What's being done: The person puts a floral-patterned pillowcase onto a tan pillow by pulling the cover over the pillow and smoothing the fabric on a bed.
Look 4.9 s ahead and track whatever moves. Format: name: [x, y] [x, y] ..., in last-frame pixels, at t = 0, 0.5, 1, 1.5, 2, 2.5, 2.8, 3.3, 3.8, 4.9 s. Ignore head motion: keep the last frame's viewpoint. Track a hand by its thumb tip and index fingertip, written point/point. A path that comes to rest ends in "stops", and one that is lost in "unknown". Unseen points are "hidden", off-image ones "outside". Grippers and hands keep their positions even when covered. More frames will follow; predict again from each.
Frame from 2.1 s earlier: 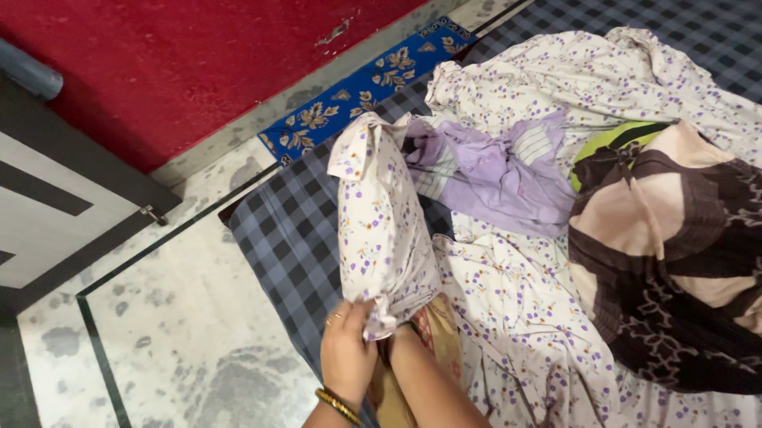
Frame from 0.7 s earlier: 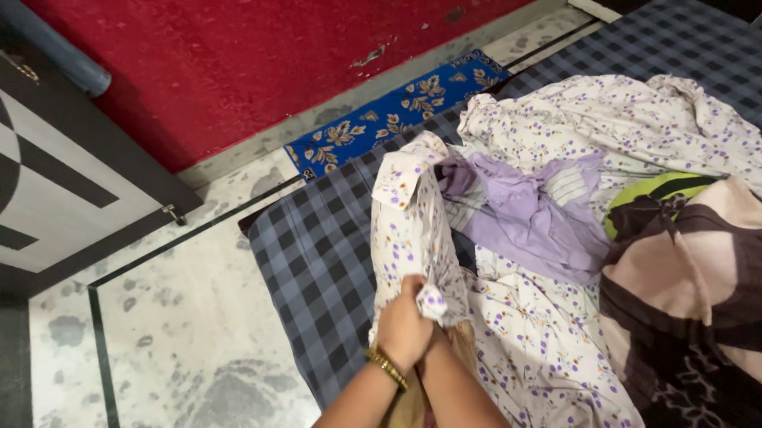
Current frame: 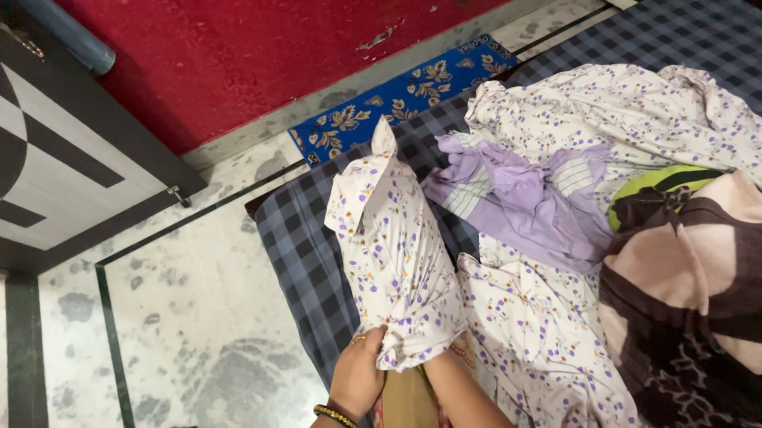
white floral pillowcase: [395, 256] [363, 261] [342, 245] [396, 242] [386, 225] [372, 246] [363, 227] [350, 208] [352, 188] [388, 217]
tan pillow with red pattern: [407, 392] [372, 403] [380, 376] [396, 402] [370, 425] [381, 390] [385, 393] [375, 377] [377, 370] [403, 381]
left hand: [375, 355]/[382, 327] [319, 383]/[308, 365] [332, 375]/[317, 368] [382, 344]/[365, 294] [378, 303]/[391, 283] [406, 400]/[404, 395] [371, 335]/[374, 311] [359, 281]/[357, 253] [350, 246]/[352, 225] [394, 308]/[402, 287]
right hand: [389, 304]/[394, 286] [436, 357]/[449, 343] [412, 353]/[409, 342] [385, 399]/[437, 344] [361, 384]/[378, 336] [372, 317]/[373, 298] [373, 308]/[366, 294] [363, 316]/[368, 291] [345, 295]/[353, 260] [381, 272]/[386, 253]

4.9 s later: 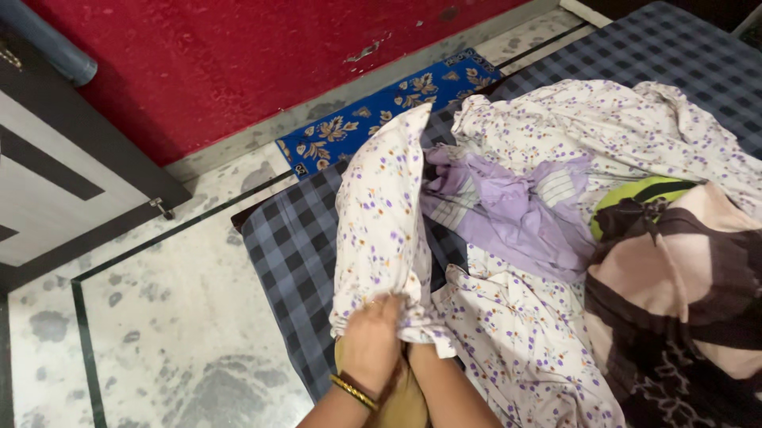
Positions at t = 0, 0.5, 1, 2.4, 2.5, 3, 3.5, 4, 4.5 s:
white floral pillowcase: [383, 226] [383, 207] [378, 174] [463, 210] [469, 219] [465, 232] [471, 212] [479, 222] [500, 263]
tan pillow with red pattern: [399, 392] [396, 368] [392, 350] [466, 402] [502, 395] [493, 375] [500, 382] [482, 373] [546, 382]
left hand: [390, 318]/[399, 297] [420, 277]/[409, 250] [396, 238]/[401, 218] [492, 335]/[499, 309] [483, 338]/[492, 313] [409, 331]/[406, 321] [478, 315]/[470, 312] [436, 306]/[443, 284] [512, 403]/[506, 373]
right hand: [375, 281]/[380, 261] [388, 250]/[390, 235] [385, 237]/[395, 215] [499, 390]/[528, 337] [526, 383]/[546, 332] [505, 389]/[525, 351] [429, 362]/[483, 319] [493, 344]/[510, 314] [466, 344]/[488, 311]

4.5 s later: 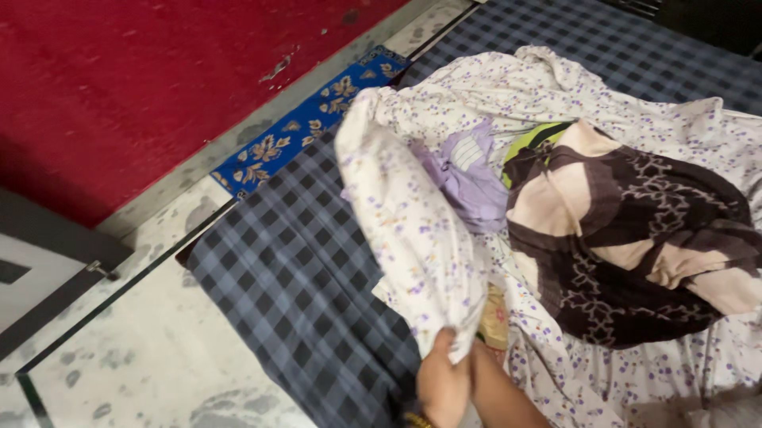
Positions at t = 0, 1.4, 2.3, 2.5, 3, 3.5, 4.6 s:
white floral pillowcase: [414, 232] [351, 246] [307, 210] [299, 200] [299, 200] [299, 200] [219, 276]
tan pillow with red pattern: [491, 321] [419, 347] hidden hidden hidden hidden [302, 289]
left hand: [461, 344]/[452, 322] [352, 337]/[355, 344] [283, 236]/[266, 232] [343, 210]/[332, 188] [258, 246]/[239, 232] [270, 235]/[248, 227] [255, 309]/[229, 288]
right hand: [420, 311]/[431, 277] [471, 302]/[476, 295] [320, 239]/[322, 211] [312, 247]/[317, 228] [357, 195]/[351, 199] [291, 253]/[283, 240] [371, 241]/[356, 238]

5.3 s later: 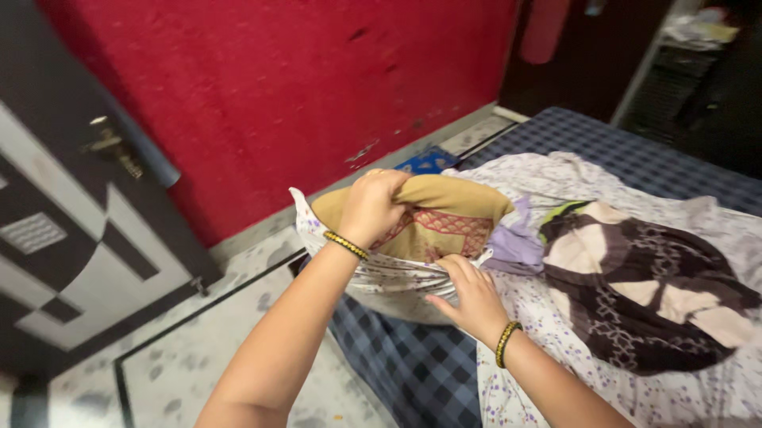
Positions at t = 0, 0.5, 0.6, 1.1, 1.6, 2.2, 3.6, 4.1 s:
white floral pillowcase: [387, 285] [414, 296] [411, 299] [405, 305] [440, 333] [468, 327] [474, 337] [482, 348]
tan pillow with red pattern: [423, 220] [467, 245] [466, 245] [450, 259] [395, 261] [462, 250] hidden hidden
left hand: [402, 204]/[409, 183] [447, 242]/[458, 210] [446, 247]/[468, 208] [424, 254]/[442, 253] [453, 285]/[466, 285] [432, 282]/[419, 273] [435, 277]/[430, 286] [444, 270]/[447, 281]
right hand: [432, 297]/[443, 265] [467, 290]/[465, 303] [481, 275]/[475, 295] [501, 247]/[497, 272] [458, 214]/[479, 240] [507, 248]/[536, 267] [512, 266]/[526, 288] [553, 277]/[553, 293]

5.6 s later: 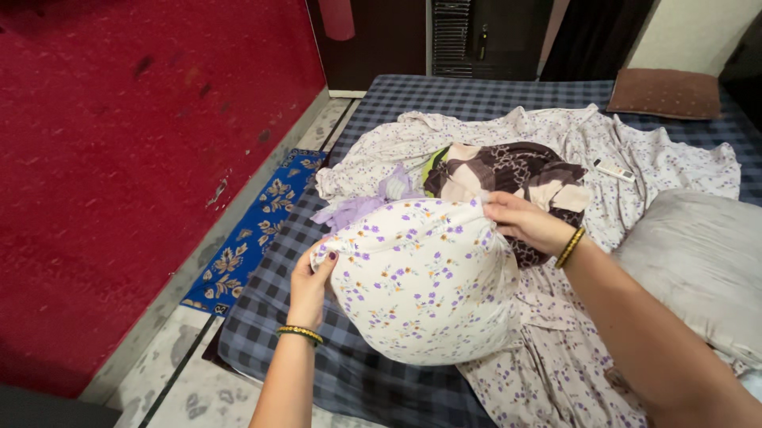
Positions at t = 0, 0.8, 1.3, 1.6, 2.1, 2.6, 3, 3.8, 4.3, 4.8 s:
white floral pillowcase: [425, 279] [448, 279] [417, 347] [417, 347] [417, 347] [417, 347] [421, 355] [416, 361] [409, 365] [409, 365]
left hand: [331, 254]/[330, 241] [322, 310]/[338, 314] [305, 388]/[289, 395] [418, 393]/[408, 361] [403, 335]/[400, 314] [332, 305]/[320, 295] [290, 370]/[293, 375] [269, 364]/[266, 368] [348, 360]/[338, 336] [402, 285]/[392, 267]
right hand: [489, 205]/[478, 209] [427, 139]/[425, 141] [445, 272]/[450, 264] [507, 316]/[526, 305] [435, 332]/[457, 312] [424, 346]/[431, 319] [450, 342]/[459, 319] [529, 348]/[537, 366] [455, 378]/[468, 348] [429, 299]/[431, 279]

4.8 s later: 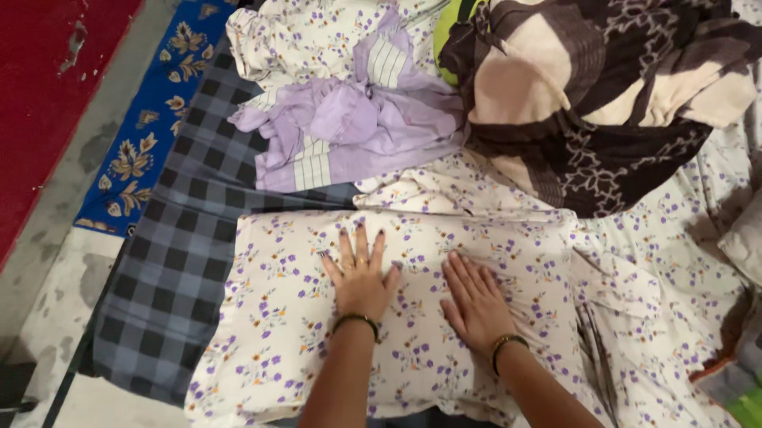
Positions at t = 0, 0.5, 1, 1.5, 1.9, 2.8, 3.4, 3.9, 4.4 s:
white floral pillowcase: [399, 315] [405, 321] [403, 337] [424, 336] [368, 355] [357, 358] stops
left hand: [398, 270]/[380, 234] [310, 231]/[306, 229] [259, 254]/[246, 258] [261, 339]/[257, 340] [179, 369]/[184, 376] [371, 356]/[361, 346] outside outside outside
right hand: [446, 301]/[449, 263] [507, 232]/[506, 229] [515, 213]/[527, 228] [595, 334]/[589, 345] [526, 341]/[536, 373] [417, 354]/[425, 329] [489, 409]/[482, 391] [363, 378]/[366, 364] outside

